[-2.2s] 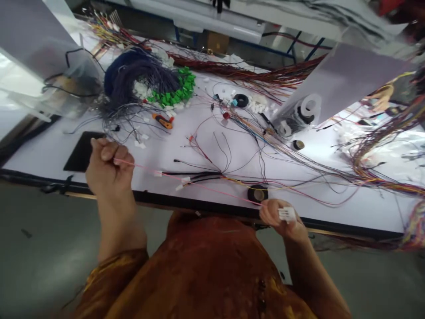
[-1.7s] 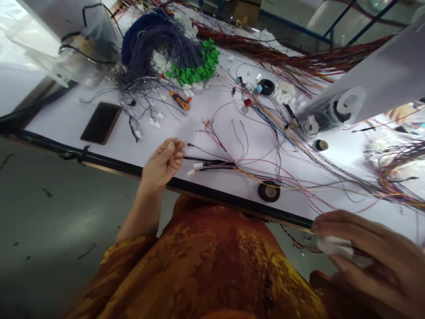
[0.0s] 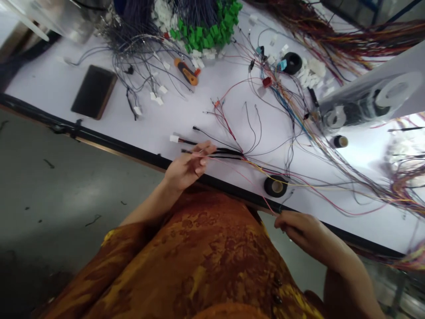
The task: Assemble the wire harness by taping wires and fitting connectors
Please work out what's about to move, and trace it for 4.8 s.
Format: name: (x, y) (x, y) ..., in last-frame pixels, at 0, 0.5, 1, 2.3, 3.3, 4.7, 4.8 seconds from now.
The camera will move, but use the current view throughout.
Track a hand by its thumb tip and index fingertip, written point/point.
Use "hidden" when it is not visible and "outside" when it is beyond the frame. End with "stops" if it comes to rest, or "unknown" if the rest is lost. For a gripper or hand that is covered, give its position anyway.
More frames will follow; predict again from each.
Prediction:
black tape roll: (276, 185) (276, 185) (276, 185) (276, 185) (279, 183) (225, 135) (239, 126)
pink wire with white connector: (259, 193) (238, 158) (246, 157) (249, 159) (253, 157) (266, 155) (272, 158)
left hand: (204, 155)/(208, 143) (185, 133)/(187, 138) (191, 131)/(193, 135) (211, 138)/(206, 139) (215, 126)/(210, 132) (235, 120)/(226, 124) (240, 128)/(231, 129)
right hand: (287, 225)/(276, 229) (286, 181)/(283, 184) (209, 134)/(208, 136) (210, 138)/(209, 144) (279, 180)/(278, 170) (234, 152)/(238, 138) (243, 132)/(246, 124)

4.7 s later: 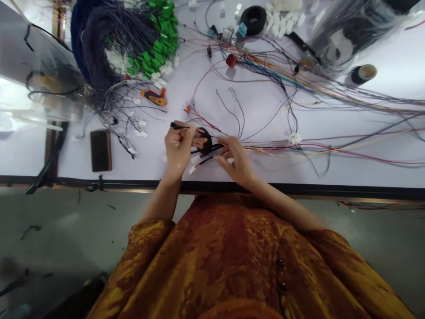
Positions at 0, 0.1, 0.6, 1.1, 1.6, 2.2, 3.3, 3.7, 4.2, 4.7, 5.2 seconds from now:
black tape roll: (202, 141) (214, 125) (233, 132) (238, 125) (240, 120) (250, 134) (229, 132) (247, 136) (251, 144) (227, 130) (233, 130)
pink wire with white connector: (249, 144) (256, 145) (268, 144) (273, 143) (275, 141) (282, 144) (277, 140) (282, 143) (284, 145) (267, 145) (275, 145)
wire harness with black taped branches: (236, 146) (229, 147) (230, 148) (239, 148) (236, 147) (238, 148) (243, 148) (235, 147) (235, 148) (247, 151) (236, 149)
left hand: (197, 126)/(196, 131) (204, 132)/(200, 135) (215, 135)/(215, 128) (235, 145)/(233, 147) (234, 133)/(228, 140) (229, 124)/(227, 127) (238, 145)/(239, 148) (220, 128)/(220, 128) (234, 131)/(230, 136) (244, 140)/(241, 144) (232, 150)/(229, 153)
right hand: (214, 155)/(215, 138) (215, 131)/(219, 119) (234, 129)/(240, 123) (235, 128)/(235, 120) (237, 132)/(239, 124) (247, 135)/(255, 123) (242, 125)/(240, 121) (249, 136)/(256, 123) (251, 146)/(257, 126) (232, 160)/(233, 147) (231, 131)/(237, 122)

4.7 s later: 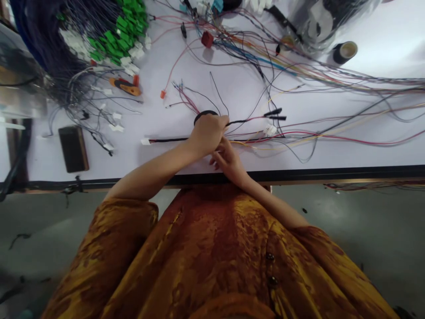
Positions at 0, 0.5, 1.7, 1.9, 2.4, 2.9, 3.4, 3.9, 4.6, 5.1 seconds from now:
black tape roll: (206, 119) (215, 118) (205, 127) (205, 129) (222, 127) (227, 139) (224, 105) (231, 104) stops
pink wire with white connector: (249, 133) (256, 132) (248, 140) (225, 144) hidden hidden hidden (250, 129) (246, 135) (232, 122)
wire harness with black taped branches: (229, 140) (217, 139) (229, 145) (220, 143) (215, 144) (218, 141) (215, 141) (211, 137) (217, 143) (217, 143)
left hand: (225, 129)/(223, 133) (212, 139)/(211, 144) (224, 139)/(225, 139) (217, 144)/(222, 146) (210, 139)/(211, 143) (215, 138)/(217, 141) (210, 136)/(215, 139) (199, 129)/(203, 136) (203, 147)/(207, 140) (205, 150)/(207, 136)
right hand: (214, 150)/(215, 137) (213, 120)/(219, 110) (212, 157)/(212, 147) (230, 134)/(222, 129) (221, 145)/(221, 136) (223, 144)/(220, 138) (210, 115)/(215, 111) (212, 137)/(214, 140) (264, 126)/(254, 118) (224, 71)/(226, 76)

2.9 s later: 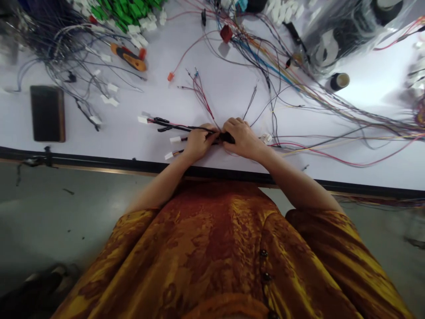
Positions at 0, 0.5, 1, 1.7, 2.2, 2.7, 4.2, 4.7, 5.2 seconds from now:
black tape roll: (228, 136) (232, 103) (238, 102) stops
pink wire with white connector: hidden hidden (254, 131) (248, 137) (243, 119) (197, 100) (209, 101) (209, 95) (209, 95)
left hand: (218, 133)/(219, 136) (214, 130)/(217, 134) (206, 120)/(207, 128) (204, 140)/(208, 134) (205, 143)/(210, 130) (205, 142)/(215, 132) (208, 144)/(212, 132) (217, 137)/(215, 137) (170, 105)/(181, 118)
right hand: (224, 140)/(223, 134) (217, 109)/(222, 106) (215, 132)/(216, 135) (265, 131)/(257, 121) (248, 67)/(249, 72) (178, 79)/(181, 73) (204, 82)/(209, 86) (215, 123)/(211, 123) (215, 138)/(211, 140)

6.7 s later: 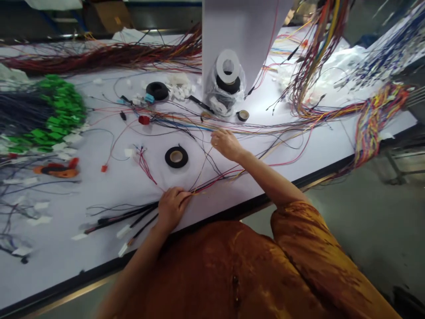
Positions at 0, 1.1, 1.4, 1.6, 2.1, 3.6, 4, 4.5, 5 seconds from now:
long thin dark wire: hidden hidden hidden hidden (197, 170) (248, 157) (247, 154) (255, 152) (246, 152)
left hand: (189, 195)/(190, 195) (188, 196)/(189, 196) (189, 195)/(188, 192) (189, 193)/(185, 187) (187, 194)/(187, 193) (192, 198)/(192, 192) (155, 133)/(150, 125) (115, 83)/(108, 91) (164, 98)/(161, 96)
right hand: (212, 144)/(211, 146) (223, 152)/(216, 153) (217, 144)/(215, 148) (221, 152)/(218, 148) (207, 150)/(205, 153) (251, 106)/(250, 109) (245, 118)/(243, 122) (270, 119)/(270, 123) (246, 121)/(243, 123)

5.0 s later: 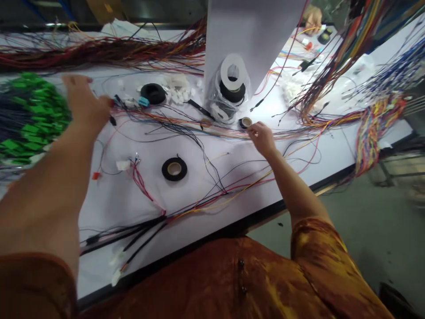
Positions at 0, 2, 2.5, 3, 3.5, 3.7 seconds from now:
multicolored wire bundle with red and blue connectors: (186, 125) (188, 102) (189, 104) (192, 124) (215, 138) (217, 140)
long thin dark wire: (249, 162) (286, 152) (313, 156) (285, 162) (287, 159) (294, 163)
left hand: (162, 110)/(159, 105) (165, 115)/(167, 102) (160, 102)/(158, 102) (171, 114)/(176, 116) (207, 141)/(213, 131) (218, 136)/(218, 128)
right hand: (249, 130)/(246, 132) (355, 153)/(316, 172) (347, 157)/(319, 170) (316, 157)/(303, 170) (302, 171)/(299, 180) (297, 189)/(291, 193)

